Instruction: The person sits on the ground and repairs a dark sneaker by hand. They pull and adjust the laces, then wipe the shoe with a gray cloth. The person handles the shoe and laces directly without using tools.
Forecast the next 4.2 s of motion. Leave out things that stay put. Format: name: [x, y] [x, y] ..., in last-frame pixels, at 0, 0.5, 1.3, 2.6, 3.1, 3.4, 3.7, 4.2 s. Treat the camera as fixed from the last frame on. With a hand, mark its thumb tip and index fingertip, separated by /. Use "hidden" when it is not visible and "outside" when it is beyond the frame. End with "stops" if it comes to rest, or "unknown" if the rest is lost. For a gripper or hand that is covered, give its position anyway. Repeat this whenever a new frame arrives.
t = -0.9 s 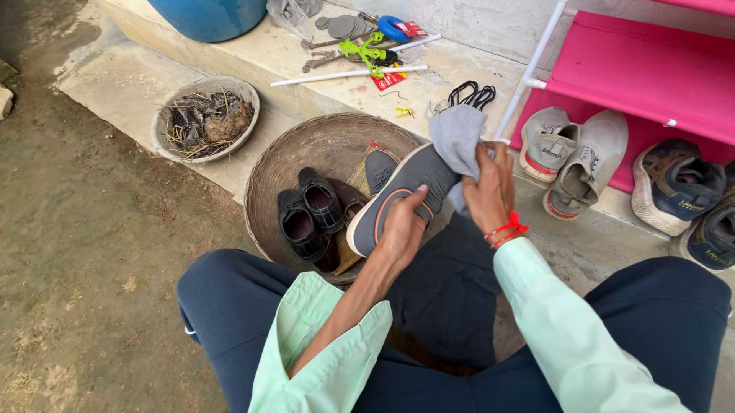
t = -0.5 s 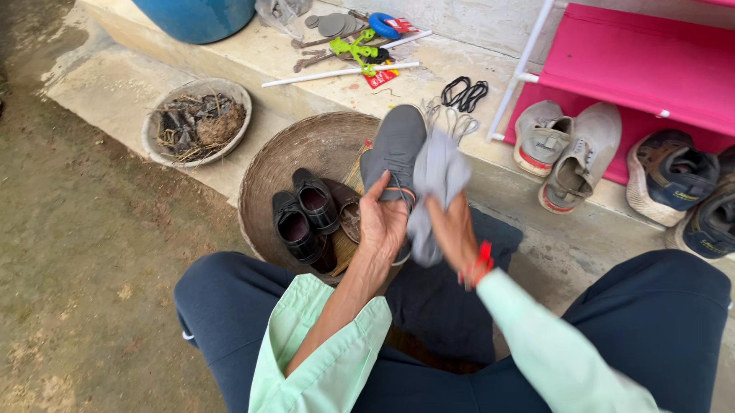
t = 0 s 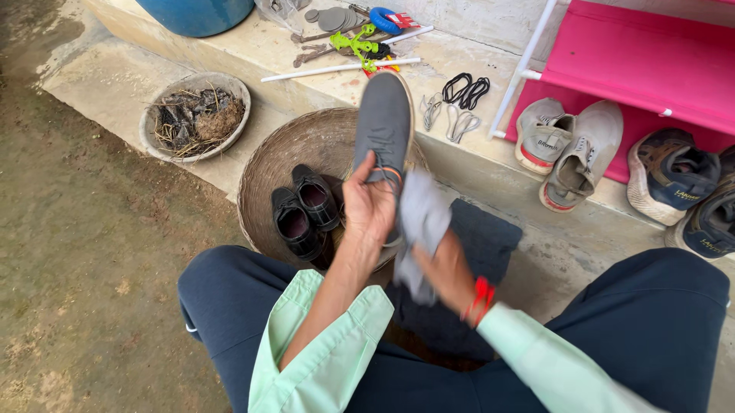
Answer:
dark gray sneaker with orange trim: [384, 147] [385, 140] [411, 171] [409, 166] [427, 183] [429, 193] [426, 199] [418, 184]
light gray wiping cloth: [421, 227] [427, 176] [437, 153] [458, 261] stops
left hand: [368, 155]/[380, 148] [369, 155]/[381, 143] [390, 172]/[421, 166] [375, 166]/[409, 160] [399, 179]/[435, 186] [405, 181]/[439, 187] [405, 182]/[440, 185] [404, 179]/[429, 181]
right hand: [416, 248]/[425, 210] [453, 180]/[460, 135] [457, 187]/[430, 160] [463, 218]/[460, 196] [419, 212]/[413, 199] [440, 185]/[431, 194] [424, 193]/[411, 189] [425, 204]/[424, 195]

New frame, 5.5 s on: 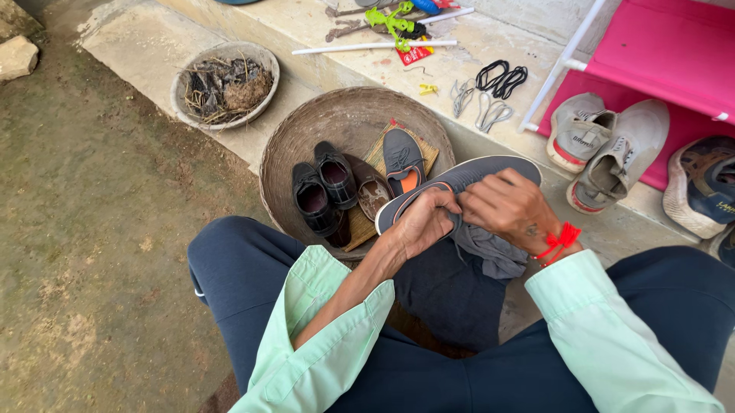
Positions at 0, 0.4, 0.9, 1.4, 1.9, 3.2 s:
left hand: [455, 204]/[450, 199] [459, 199]/[462, 201] [455, 200]/[462, 202] [456, 201]/[458, 203] [454, 198]/[460, 197] [446, 173]/[457, 173]
right hand: [464, 213]/[466, 201] [475, 208]/[482, 197] [476, 209]/[475, 190] [479, 206]/[481, 190] [486, 207]/[481, 189] [491, 193]/[501, 162]

